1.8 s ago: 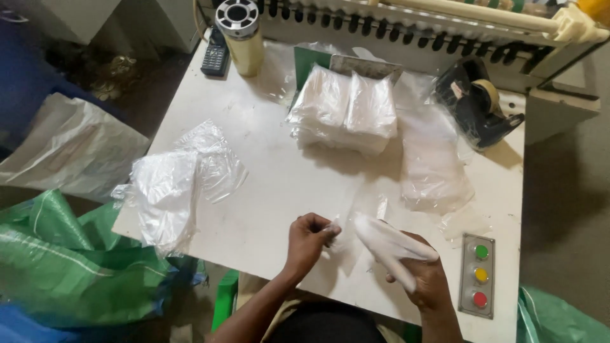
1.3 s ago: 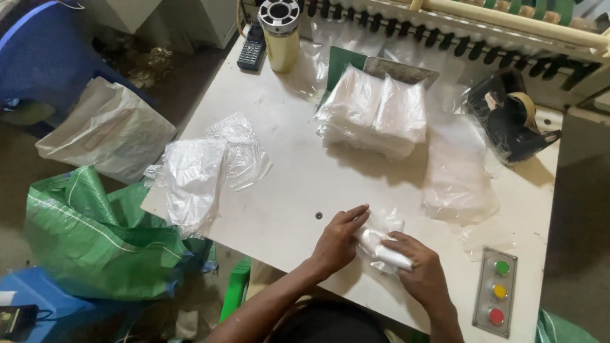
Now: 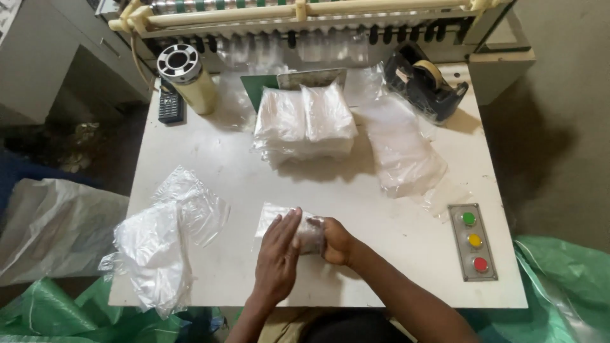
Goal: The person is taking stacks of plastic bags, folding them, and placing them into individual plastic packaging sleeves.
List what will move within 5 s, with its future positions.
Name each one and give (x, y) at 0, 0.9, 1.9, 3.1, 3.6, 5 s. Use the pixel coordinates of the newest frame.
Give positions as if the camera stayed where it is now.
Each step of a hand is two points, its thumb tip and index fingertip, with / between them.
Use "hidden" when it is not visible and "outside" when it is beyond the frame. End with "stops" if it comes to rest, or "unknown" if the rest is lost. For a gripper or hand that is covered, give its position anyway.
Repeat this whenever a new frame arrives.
stack of white plastic bags: (291, 229) (284, 210) (264, 207) stops
stack of white plastic bags: (402, 148) (402, 148) (359, 203) (342, 242) (356, 219) (366, 225)
clear plastic sleeve: (291, 229) (284, 210) (266, 205) stops
left hand: (297, 239)/(301, 214) (274, 224)/(263, 202) (349, 217)/(327, 199) (330, 229)/(323, 229) (354, 214)/(350, 208) (238, 241)/(232, 233)
right hand: (307, 217)/(296, 221) (287, 214)/(293, 180) (364, 204)/(363, 189) (410, 214)/(385, 220) (365, 217)/(357, 205) (367, 233)/(372, 212)

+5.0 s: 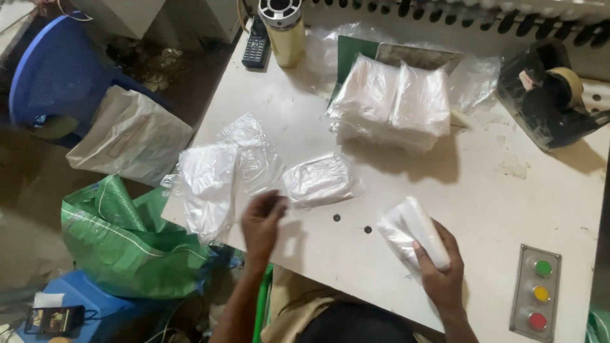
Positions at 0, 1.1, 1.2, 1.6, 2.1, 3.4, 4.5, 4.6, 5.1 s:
stack of white plastic bags: (416, 235) (444, 268) (435, 272) (470, 269) (428, 258) (396, 234) (393, 224) (394, 230) (401, 274)
clear plastic sleeve: hidden (457, 242) (440, 237) (434, 238) (418, 252) (398, 235) (398, 224) (400, 231) (404, 270)
left hand: (285, 206)/(281, 197) (392, 229)/(404, 232) (401, 242)/(395, 224) (402, 226)/(398, 230) (392, 241)/(396, 238) (429, 285)/(433, 263) (417, 259)/(422, 227) (422, 269)/(425, 245) (383, 237)/(383, 238)
right hand: (416, 245)/(430, 225) (458, 293)/(455, 260) (446, 295)/(439, 258) (468, 279)/(474, 260) (427, 271)/(430, 248) (440, 248)/(426, 243) (441, 203)/(413, 193) (467, 204)/(437, 197) (420, 274)/(425, 259)

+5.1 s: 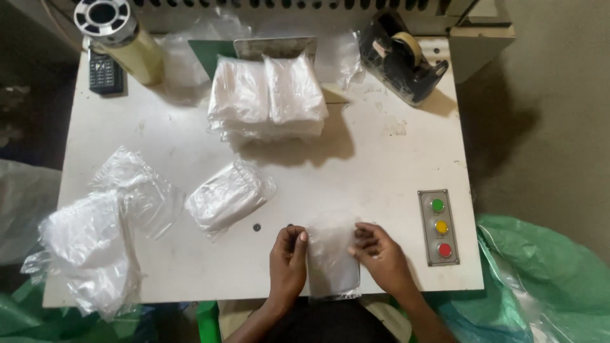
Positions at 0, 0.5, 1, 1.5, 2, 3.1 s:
stack of white plastic bags: (227, 197) (227, 197) (227, 197) (227, 197) (227, 197) (239, 200)
stack of white plastic bags: (333, 259) (334, 274) (325, 277) (257, 236) (302, 223) (366, 193)
clear plastic sleeve: (333, 255) (334, 271) (325, 275) (257, 236) (302, 223) (366, 193)
left hand: (305, 233)/(306, 232) (325, 256)/(322, 243) (318, 262)/(314, 265) (261, 240)/(257, 241) (311, 236)/(308, 233) (256, 213)/(257, 212)
right hand: (349, 251)/(351, 236) (340, 251)/(335, 241) (356, 235)/(350, 237) (429, 45)/(426, 69) (434, 98)/(435, 111) (379, 205)/(383, 186)

